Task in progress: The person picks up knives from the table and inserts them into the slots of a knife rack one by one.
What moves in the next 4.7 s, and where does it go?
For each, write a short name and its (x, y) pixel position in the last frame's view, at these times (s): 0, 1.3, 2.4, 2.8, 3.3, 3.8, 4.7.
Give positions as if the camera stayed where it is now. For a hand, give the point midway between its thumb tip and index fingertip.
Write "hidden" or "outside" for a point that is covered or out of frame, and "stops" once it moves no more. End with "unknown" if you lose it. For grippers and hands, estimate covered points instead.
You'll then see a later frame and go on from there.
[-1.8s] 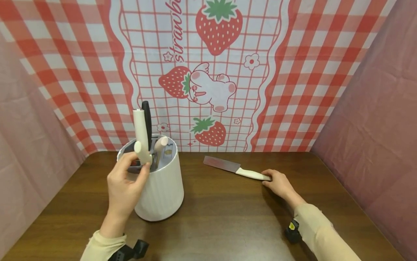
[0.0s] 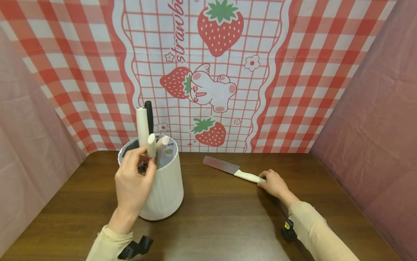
cream-handled knife with broad rectangular blade: (236, 172) (239, 170) (236, 161) (234, 159) (233, 155) (234, 155) (234, 161)
left hand: (155, 152) (151, 161) (192, 178) (199, 178) (198, 174) (201, 173) (213, 166)
right hand: (262, 180) (265, 174) (260, 159) (257, 152) (253, 146) (252, 142) (244, 138)

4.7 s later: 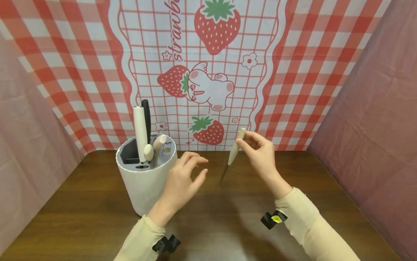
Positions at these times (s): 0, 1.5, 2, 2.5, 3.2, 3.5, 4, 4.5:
cream-handled knife with broad rectangular blade: (231, 159) (215, 172) (213, 170) (208, 166) (200, 153) (193, 144) (187, 135) (174, 128)
left hand: (211, 165) (221, 164) (219, 165) (215, 161) (205, 147) (197, 138) (191, 127) (178, 121)
right hand: (241, 137) (220, 149) (219, 150) (232, 145) (227, 156) (218, 161) (197, 172) (184, 170)

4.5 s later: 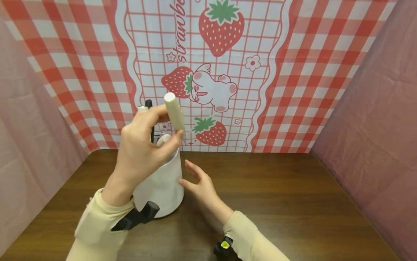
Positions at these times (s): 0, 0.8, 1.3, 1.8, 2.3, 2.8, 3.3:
cream-handled knife with broad rectangular blade: (179, 128) (161, 118) (161, 118) (165, 114) (161, 111) (160, 111) (162, 123)
left hand: (182, 121) (166, 111) (167, 110) (171, 106) (167, 104) (166, 105) (165, 118)

